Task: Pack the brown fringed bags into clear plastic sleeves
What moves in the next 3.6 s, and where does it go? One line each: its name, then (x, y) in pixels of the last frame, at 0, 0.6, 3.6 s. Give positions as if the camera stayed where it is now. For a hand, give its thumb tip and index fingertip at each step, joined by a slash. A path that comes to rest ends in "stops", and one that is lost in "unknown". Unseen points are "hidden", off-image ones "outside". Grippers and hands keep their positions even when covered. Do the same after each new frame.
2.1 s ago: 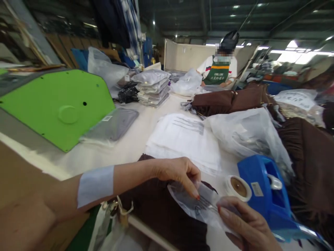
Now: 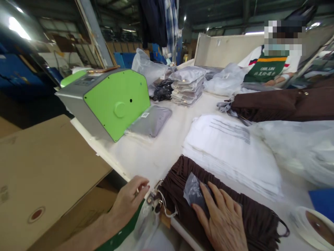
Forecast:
clear plastic sleeve with printed text: (232, 152) (232, 152) (228, 144)
left hand: (151, 185)/(152, 186) (159, 211)/(162, 219) (215, 153)/(217, 147)

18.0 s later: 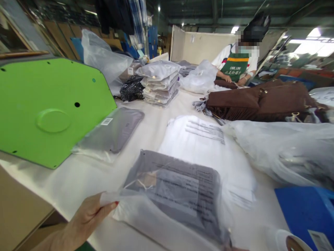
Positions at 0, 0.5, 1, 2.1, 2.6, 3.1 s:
brown fringed bag: (177, 195) (172, 195) (171, 199) (164, 188) (167, 192) (168, 201)
clear plastic sleeve with printed text: (175, 201) (169, 205) (171, 211) (166, 198) (169, 203) (168, 213)
left hand: (115, 203)/(118, 205) (123, 185)/(117, 196) (140, 218)/(155, 229) (161, 211)/(182, 210) (164, 210)/(185, 214) (167, 216)/(186, 215)

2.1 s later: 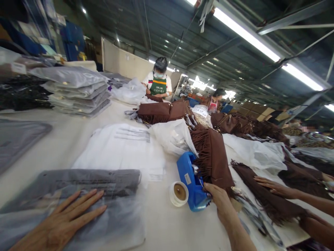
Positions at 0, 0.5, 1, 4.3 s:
brown fringed bag: (78, 199) (79, 200) (81, 208) (84, 199)
clear plastic sleeve with printed text: (81, 208) (82, 209) (81, 220) (76, 213)
left hand: (74, 226)/(102, 209) (76, 220)/(103, 209) (79, 224)/(103, 209) outside
right hand: (205, 181)/(202, 187) (212, 207)/(207, 212) unknown

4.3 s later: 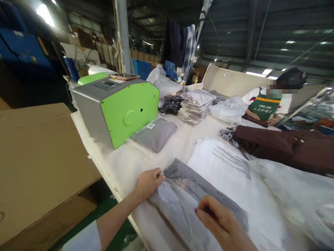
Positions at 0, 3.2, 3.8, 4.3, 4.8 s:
brown fringed bag: (201, 202) hidden hidden (159, 128) (159, 128)
clear plastic sleeve with printed text: (196, 209) hidden hidden (156, 130) (156, 130)
brown fringed bag: hidden outside hidden (249, 249) (230, 190)
right hand: (190, 203)/(194, 212) outside unknown

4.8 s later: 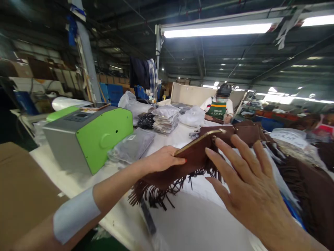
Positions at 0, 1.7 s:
brown fringed bag: (177, 167) (188, 219)
left hand: (187, 164)/(187, 168) (189, 240)/(212, 233)

